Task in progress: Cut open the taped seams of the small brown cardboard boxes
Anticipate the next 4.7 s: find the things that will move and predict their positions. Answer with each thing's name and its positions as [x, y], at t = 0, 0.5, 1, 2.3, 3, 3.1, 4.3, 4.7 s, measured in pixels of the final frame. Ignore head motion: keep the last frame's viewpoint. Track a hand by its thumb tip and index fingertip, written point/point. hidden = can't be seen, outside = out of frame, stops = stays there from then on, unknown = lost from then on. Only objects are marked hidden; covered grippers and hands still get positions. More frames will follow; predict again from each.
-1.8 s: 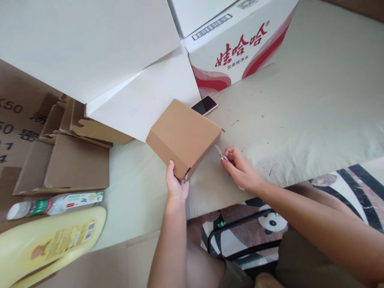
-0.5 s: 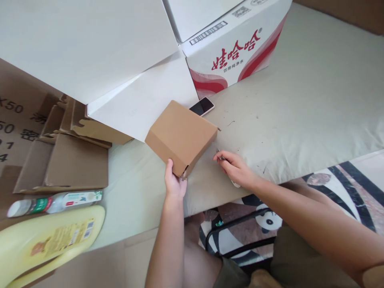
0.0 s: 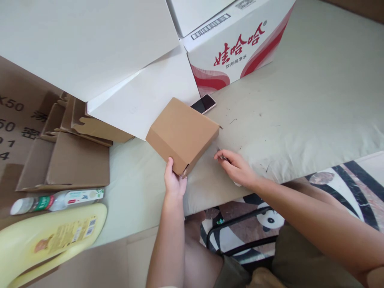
small brown cardboard box: [183, 135] [183, 135] [182, 136] [185, 136] [156, 136] [159, 137] [191, 150] [193, 149]
white utility knife: [226, 161] [226, 160] [231, 156] [262, 158] [262, 153] [262, 152] [260, 149] [259, 149]
left hand: [171, 156]/[175, 150] [170, 156]/[174, 150] [169, 157]/[174, 153] [183, 161]/[182, 156] [144, 168]/[158, 160] [143, 168]/[156, 159] [166, 168]/[168, 166] [169, 167]/[170, 164]
right hand: [222, 162]/[214, 162] [221, 161]/[214, 161] [228, 152]/[226, 142] [237, 145]/[240, 140] [242, 142]/[239, 139] [243, 141]/[240, 138] [240, 137]/[234, 136] [236, 140]/[233, 138]

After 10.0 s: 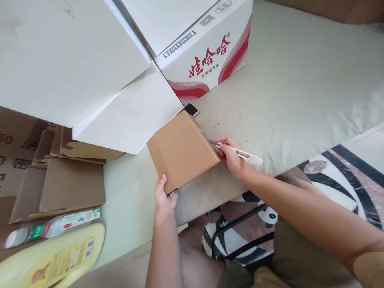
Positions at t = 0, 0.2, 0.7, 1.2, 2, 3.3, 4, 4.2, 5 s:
white utility knife: [239, 153] [239, 153] [240, 153] [240, 154] [239, 154] [245, 151] [246, 147] [238, 153] [223, 175]
right hand: [219, 147]/[216, 144] [219, 146]/[216, 144] [219, 146]/[216, 144] [219, 146]/[216, 144] [218, 147]/[215, 145] [231, 137]/[224, 142] [236, 131]/[228, 139] [221, 143]/[224, 142] [209, 165]/[208, 169]

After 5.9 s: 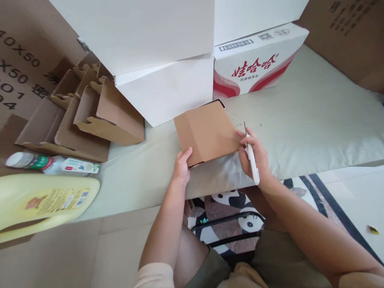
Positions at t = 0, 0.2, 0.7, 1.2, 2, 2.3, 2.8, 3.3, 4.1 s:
small brown cardboard box: [208, 134] [211, 133] [211, 131] [212, 132] [216, 132] [220, 133] [218, 133] [222, 133] [229, 143]
white utility knife: [252, 159] [258, 155] [258, 149] [257, 150] [262, 155] [246, 169] [244, 172] [253, 166] [281, 158]
left hand: [193, 147]/[194, 147] [198, 147]/[198, 147] [198, 145]/[197, 146] [199, 148]/[198, 149] [211, 150]/[211, 146] [207, 147]/[212, 146] [186, 139]/[186, 137] [211, 148]/[202, 140] [209, 169]/[192, 152]
right hand: [239, 150]/[239, 145] [243, 148]/[245, 141] [241, 144]/[243, 137] [239, 144]/[243, 137] [246, 150]/[254, 141] [232, 161]/[234, 159] [233, 159]/[233, 161] [229, 178]/[242, 163] [262, 150]/[274, 144]

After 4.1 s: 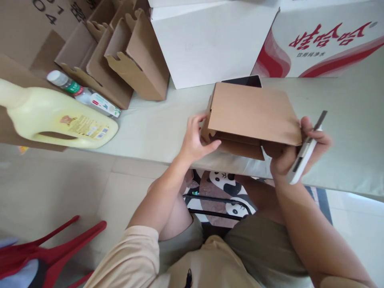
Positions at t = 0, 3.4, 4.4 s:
small brown cardboard box: [252, 120] [261, 110] [259, 111]
left hand: [219, 141]/[207, 119] [218, 127]/[212, 98] [216, 124]/[210, 101]
right hand: [286, 139]/[305, 136] [288, 134]/[279, 131] [286, 134]/[283, 130]

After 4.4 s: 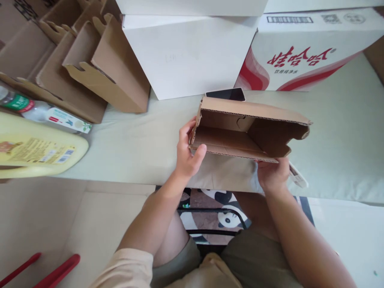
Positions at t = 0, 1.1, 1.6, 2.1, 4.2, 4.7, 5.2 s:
small brown cardboard box: [248, 131] [245, 131] [238, 130] [228, 134] [222, 147] [221, 150] [220, 139]
white utility knife: [298, 176] hidden [290, 171] hidden [290, 161] [288, 162] [282, 162]
left hand: [206, 149]/[197, 123] [204, 145]/[196, 128] [195, 142]/[189, 126] [186, 136]/[183, 125] [181, 133]/[178, 130] [181, 132]/[179, 131] [193, 128]/[193, 127]

